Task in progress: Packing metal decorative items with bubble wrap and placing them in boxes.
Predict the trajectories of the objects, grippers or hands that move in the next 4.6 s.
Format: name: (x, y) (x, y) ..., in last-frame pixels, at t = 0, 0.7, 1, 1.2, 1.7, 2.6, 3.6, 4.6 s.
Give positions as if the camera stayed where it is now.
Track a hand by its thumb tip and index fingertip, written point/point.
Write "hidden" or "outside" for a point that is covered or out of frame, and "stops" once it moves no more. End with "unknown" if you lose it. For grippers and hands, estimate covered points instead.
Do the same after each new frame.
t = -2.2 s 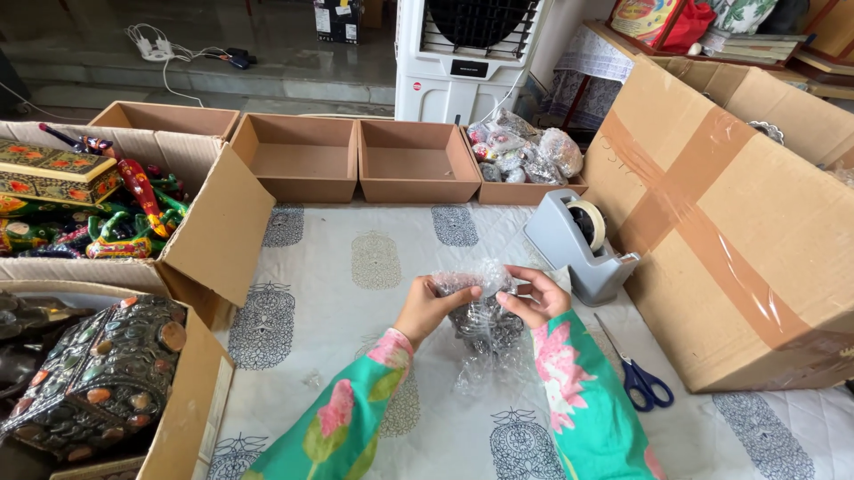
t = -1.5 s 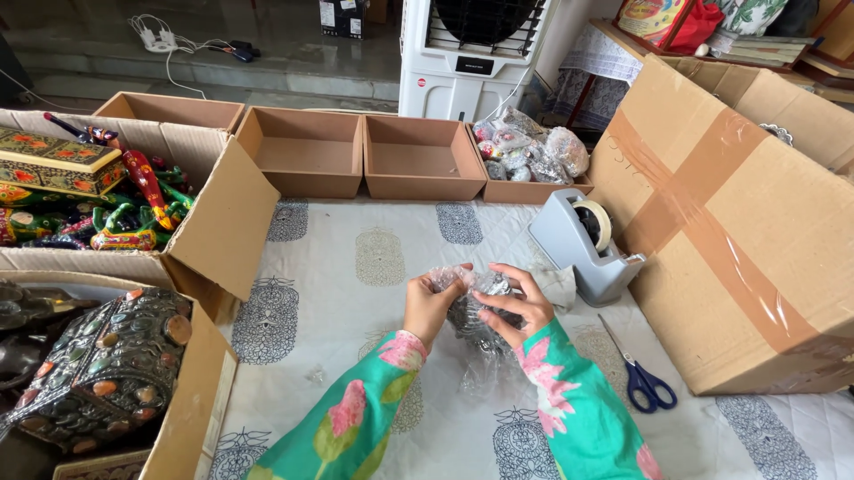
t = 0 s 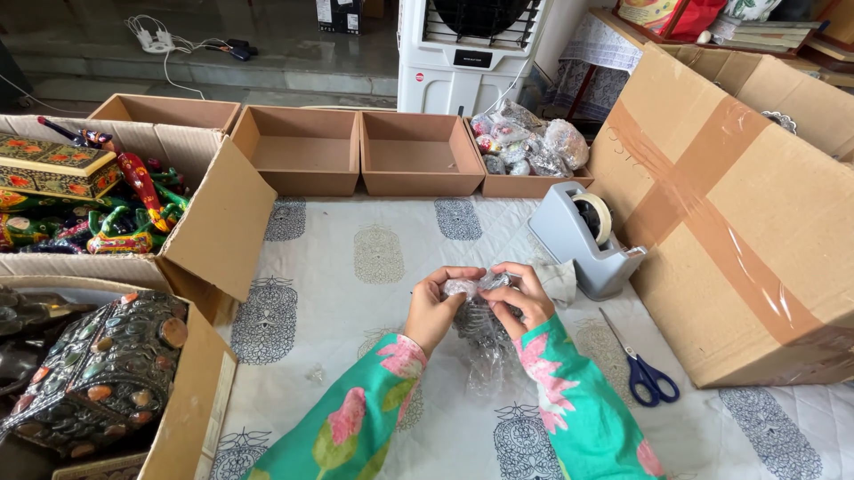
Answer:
metal ornament in bubble wrap: (482, 312) (494, 308) (498, 306) (501, 308) (504, 306) (492, 305) stops
left hand: (465, 295)/(476, 272) (463, 319)/(489, 274) (468, 327)/(487, 280) (483, 328)/(485, 284) (527, 391)/(473, 289) (477, 317)/(473, 289) (493, 318)/(468, 285) (490, 319)/(463, 304)
right hand: (495, 304)/(486, 298) (493, 302)/(505, 260) (496, 298)/(508, 264) (499, 295)/(509, 264) (490, 314)/(508, 265) (489, 315)/(506, 265) (492, 309)/(502, 258) (491, 311)/(500, 261)

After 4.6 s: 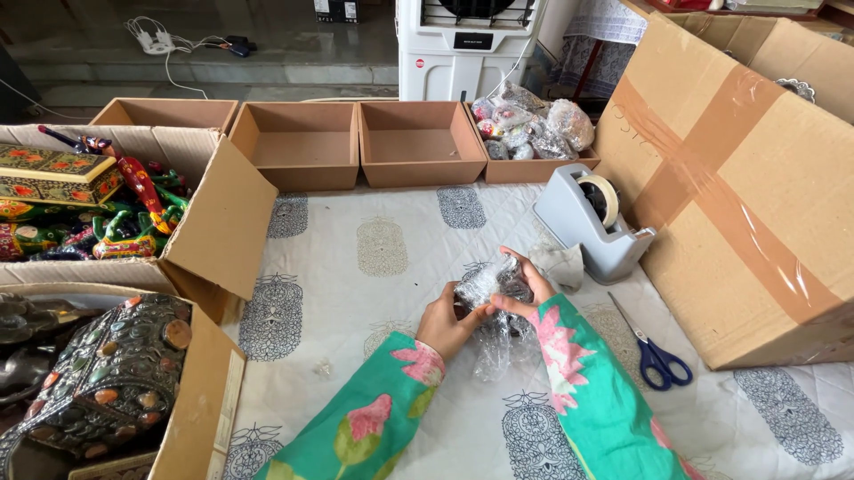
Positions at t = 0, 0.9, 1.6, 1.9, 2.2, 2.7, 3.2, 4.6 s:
metal ornament in bubble wrap: (495, 292) (491, 292) (488, 293) (486, 284) (496, 284) (482, 301) (483, 302) (456, 295)
left hand: (492, 308)/(465, 293) (496, 312)/(464, 286) (486, 305)/(463, 284) (483, 300)/(457, 277) (502, 319)/(466, 289) (474, 340)/(475, 252) (464, 336)/(459, 294) (449, 272)/(445, 252)
right hand: (493, 299)/(501, 249) (497, 285)/(500, 255) (512, 274)/(506, 249) (489, 298)/(497, 265) (494, 300)/(502, 258) (468, 337)/(498, 269) (473, 328)/(504, 251) (467, 318)/(468, 291)

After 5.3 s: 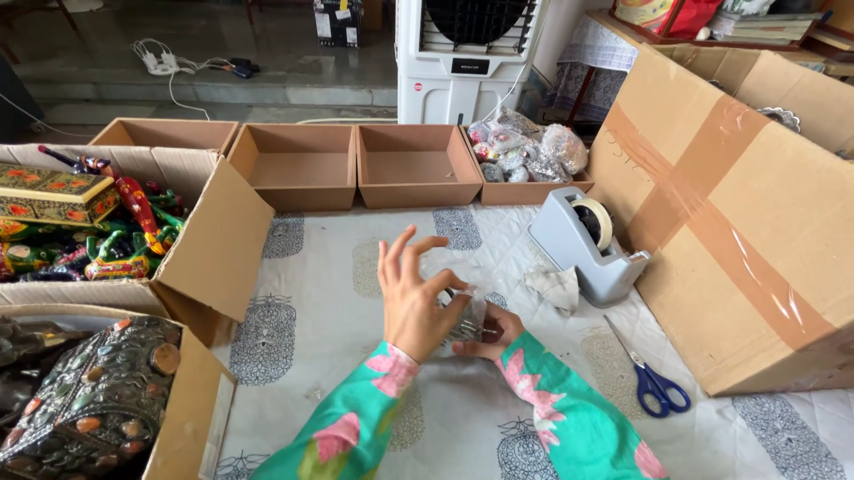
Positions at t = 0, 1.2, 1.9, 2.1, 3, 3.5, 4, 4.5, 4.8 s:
metal ornament in bubble wrap: (463, 319) (445, 313) (451, 316) (454, 316) (466, 307) (455, 300) stops
left hand: (468, 302)/(458, 283) (435, 286)/(440, 281) (453, 300)/(462, 281) (445, 304)/(467, 279) (449, 324)/(461, 292) (463, 333)/(462, 294) (468, 349)/(453, 275) (464, 336)/(467, 294) (466, 334)/(467, 296)
right hand: (460, 348)/(461, 308) (448, 347)/(466, 292) (450, 346)/(457, 306) (451, 346)/(472, 301) (459, 335)/(485, 276) (462, 327)/(467, 294) (463, 328)/(463, 306) (477, 318)/(468, 306) (471, 321)/(466, 306)

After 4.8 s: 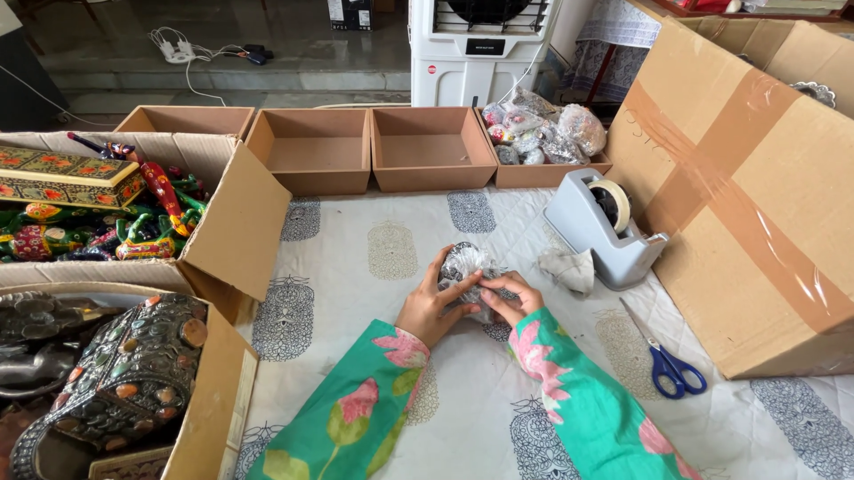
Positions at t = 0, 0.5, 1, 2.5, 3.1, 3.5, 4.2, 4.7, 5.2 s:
right hand: (484, 298)/(479, 283) (496, 287)/(492, 289) (486, 296)/(491, 291) (517, 271)/(512, 259) (666, 275)/(671, 270) (670, 230)/(669, 230) (644, 229)/(652, 233) (654, 227)/(652, 222) (674, 243)/(703, 238)

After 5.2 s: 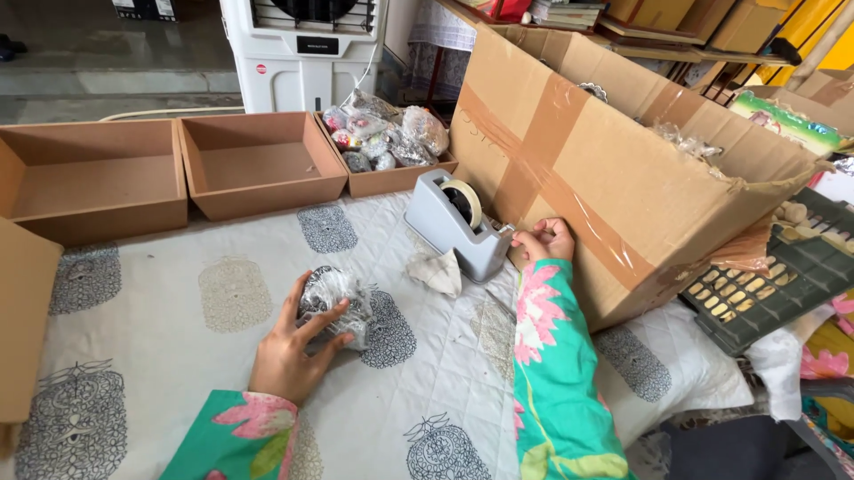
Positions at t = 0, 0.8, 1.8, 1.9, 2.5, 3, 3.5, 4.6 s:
metal ornament in bubble wrap: (334, 304) (335, 303) (341, 314) (340, 315) (349, 315) (355, 312) (353, 318) (350, 318)
left hand: (352, 341)/(347, 305) (352, 337)/(347, 302) (354, 351)/(353, 312) (355, 352)/(353, 311) (357, 351)/(358, 311) (364, 350)/(363, 312) stops
right hand: (519, 233)/(540, 226) (513, 245)/(529, 240) (365, 329)/(378, 311) (363, 335)/(378, 312) (366, 328)/(389, 299) (382, 314)/(389, 276) (476, 228)/(479, 225) (502, 218)/(501, 220)

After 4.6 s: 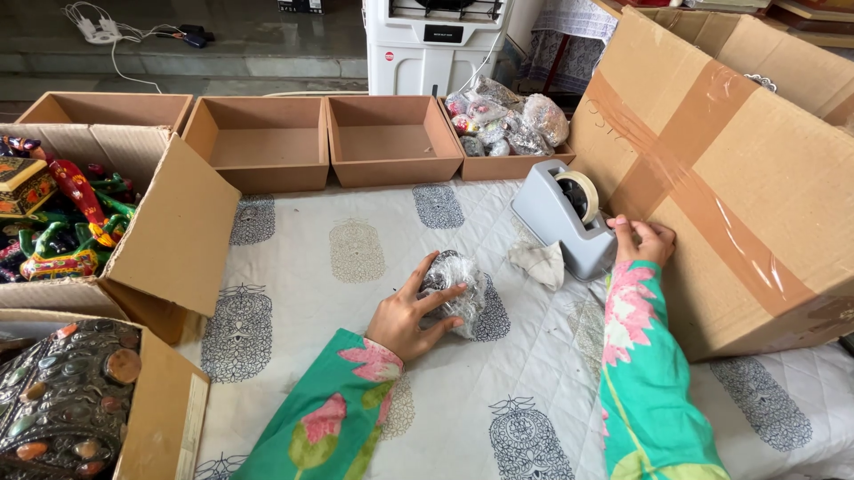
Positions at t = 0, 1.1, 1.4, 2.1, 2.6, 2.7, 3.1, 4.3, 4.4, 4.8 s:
left hand: (463, 324)/(463, 291) (461, 326)/(462, 291) (461, 326)/(462, 290) (462, 325)/(464, 289) (461, 324)/(462, 288) (460, 325)/(462, 288) (459, 320)/(450, 266) (456, 315)/(449, 287) stops
right hand: (618, 218)/(616, 221) (623, 223)/(647, 226) (628, 231)/(653, 236) (625, 244)/(650, 244) (629, 259)/(648, 252) (632, 247)/(654, 245) (520, 250)/(536, 246) (454, 294)/(485, 295) (453, 293)/(485, 299) (466, 285)/(484, 297)

